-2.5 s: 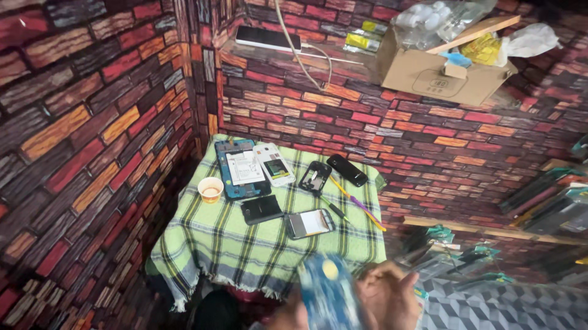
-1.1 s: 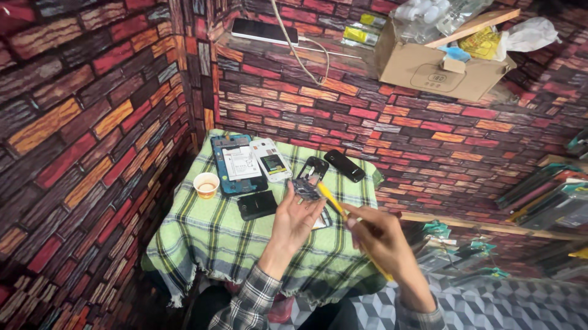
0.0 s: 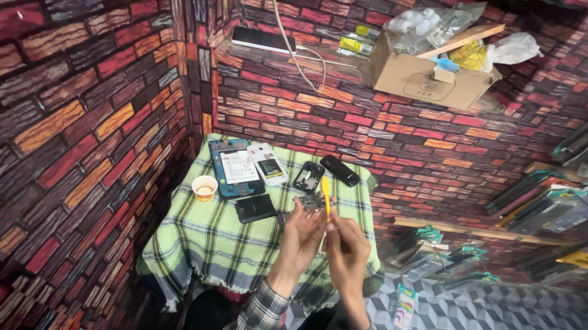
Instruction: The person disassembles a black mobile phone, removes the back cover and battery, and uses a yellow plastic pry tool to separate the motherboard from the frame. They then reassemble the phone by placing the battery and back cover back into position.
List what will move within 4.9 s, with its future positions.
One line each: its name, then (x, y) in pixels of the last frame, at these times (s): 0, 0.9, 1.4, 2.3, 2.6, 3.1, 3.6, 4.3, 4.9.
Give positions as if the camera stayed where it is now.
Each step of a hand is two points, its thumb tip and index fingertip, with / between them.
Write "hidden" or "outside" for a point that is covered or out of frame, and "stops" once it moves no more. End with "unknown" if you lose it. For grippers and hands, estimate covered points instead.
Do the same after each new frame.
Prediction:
blue circuit board: (313, 203) (296, 181) (295, 176) (308, 199) (304, 221) (300, 221) (301, 222) (302, 227) (303, 227)
yellow and purple toothbrush: (329, 216) (337, 229) (325, 220) (334, 218) (329, 236) (332, 234) (329, 237) (328, 229) (331, 230)
left hand: (294, 199)/(324, 197) (279, 168)/(294, 156) (281, 153)/(309, 152) (300, 173)/(330, 192) (294, 192)/(329, 200) (290, 194)/(324, 204) (290, 195)/(322, 206) (294, 197)/(323, 203) (296, 198)/(324, 204)
right hand: (331, 228)/(331, 211) (336, 224)/(334, 209) (324, 213)/(321, 203) (336, 219)/(336, 212) (331, 239)/(336, 236) (331, 236)/(337, 236) (333, 236)/(336, 236) (333, 227)/(336, 226) (337, 227)/(339, 228)

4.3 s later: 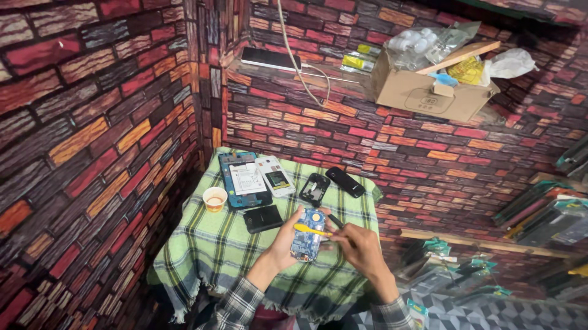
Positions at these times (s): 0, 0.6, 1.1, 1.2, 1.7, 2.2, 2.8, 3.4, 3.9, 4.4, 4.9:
yellow and purple toothbrush: (333, 236) (336, 236) (341, 247) (344, 245) (339, 256) (345, 254) (337, 257) (332, 256) (331, 255) (337, 255) (344, 255)
right hand: (337, 234)/(341, 234) (342, 234)/(343, 235) (347, 245)/(347, 246) (345, 246)/(349, 247) (344, 254)/(343, 253) (345, 256)/(348, 256) (339, 258)/(343, 258) (335, 257)/(342, 259) (331, 256)/(339, 259) (336, 256)/(343, 259) (343, 255)/(351, 258)

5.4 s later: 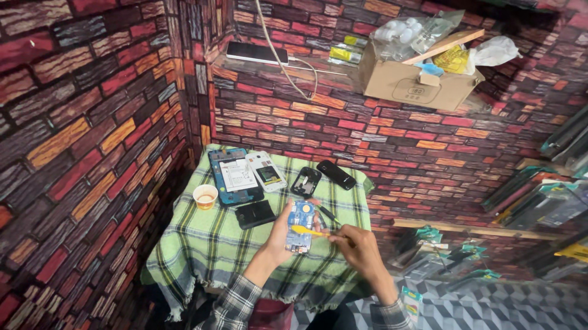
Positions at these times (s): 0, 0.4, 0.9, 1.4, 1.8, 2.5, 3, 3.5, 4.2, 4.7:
blue circuit board: (300, 227) (300, 227) (301, 227) (301, 227) (301, 228) (300, 225) (287, 215) (282, 213) (302, 200) (323, 218)
yellow and purple toothbrush: (331, 237) (328, 236) (328, 234) (335, 238) (335, 235) (327, 244) (361, 221) (343, 211) (349, 215) (349, 215)
left hand: (290, 200)/(317, 202) (289, 200)/(317, 202) (292, 199)/(321, 204) (290, 199)/(319, 204) (291, 199)/(319, 205) (285, 199)/(314, 200) (270, 191)/(300, 189) (283, 196)/(290, 187) (287, 203)/(287, 187) (287, 214)/(285, 202)
right hand: (332, 240)/(336, 240) (330, 239)/(334, 238) (332, 237)/(335, 236) (338, 242)/(338, 241) (340, 239)/(340, 239) (329, 248)/(336, 255) (366, 228)/(373, 229) (341, 213)/(343, 207) (309, 216)/(311, 212) (326, 222)/(323, 218)

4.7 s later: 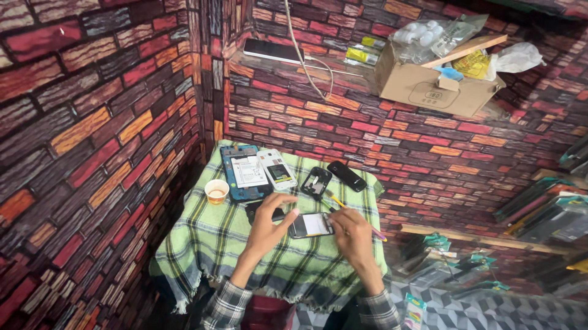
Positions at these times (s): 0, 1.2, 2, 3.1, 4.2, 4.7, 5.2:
blue circuit board: (332, 218) (313, 224) (312, 223) (312, 221) (315, 217) (313, 224) (312, 226)
left hand: (296, 211)/(295, 200) (302, 240)/(301, 216) (304, 236)/(303, 217) (306, 239)/(308, 208) (304, 242)/(301, 190) (299, 242)/(299, 209) (298, 240)/(296, 216)
right hand: (334, 223)/(331, 217) (325, 238)/(323, 221) (329, 234)/(326, 220) (320, 236)/(325, 206) (325, 238)/(329, 207) (324, 240)/(323, 212) (326, 239)/(324, 215)

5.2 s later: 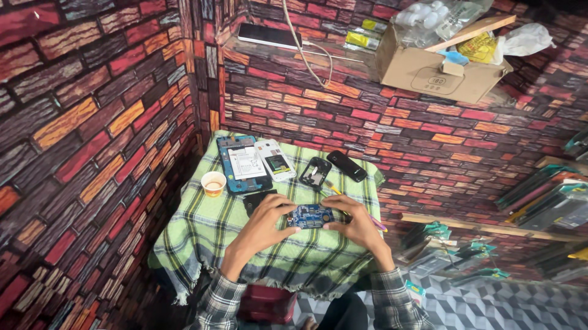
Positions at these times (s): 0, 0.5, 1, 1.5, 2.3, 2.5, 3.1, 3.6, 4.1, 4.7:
small dark grey phone part: hidden hidden hidden hidden hidden hidden hidden (346, 167) (355, 178) (350, 182)
left hand: (296, 232)/(294, 207) (297, 230)/(295, 211) (297, 227)/(300, 218) (296, 226)/(298, 212) (300, 225)/(303, 203) stops
right hand: (324, 229)/(322, 206) (325, 225)/(323, 212) (321, 230)/(323, 218) (316, 230)/(312, 211) (321, 212)/(323, 195) (316, 182)/(320, 168) (325, 162)/(326, 160) (356, 168)/(352, 168) (365, 179)/(361, 179) (363, 182)/(358, 182)

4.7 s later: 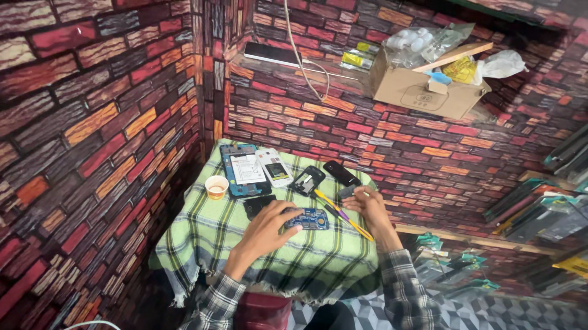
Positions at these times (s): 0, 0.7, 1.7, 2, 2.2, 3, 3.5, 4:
black phone inner frame: (307, 181) (311, 177) (302, 203) (303, 204) (304, 207) (304, 209) stops
left hand: (299, 228)/(300, 211) (319, 186)/(309, 175) (306, 197)/(310, 189) (305, 196)/(309, 191) (306, 200)/(312, 192) (308, 203)/(312, 192) (310, 203)/(313, 195) (310, 204)/(311, 198)
right hand: (359, 191)/(354, 191) (353, 192)/(351, 192) (355, 195)/(355, 193) (334, 212)/(332, 208) (330, 214)/(323, 206) (323, 209)/(326, 197) (319, 205)/(321, 194) (317, 209)/(318, 200)

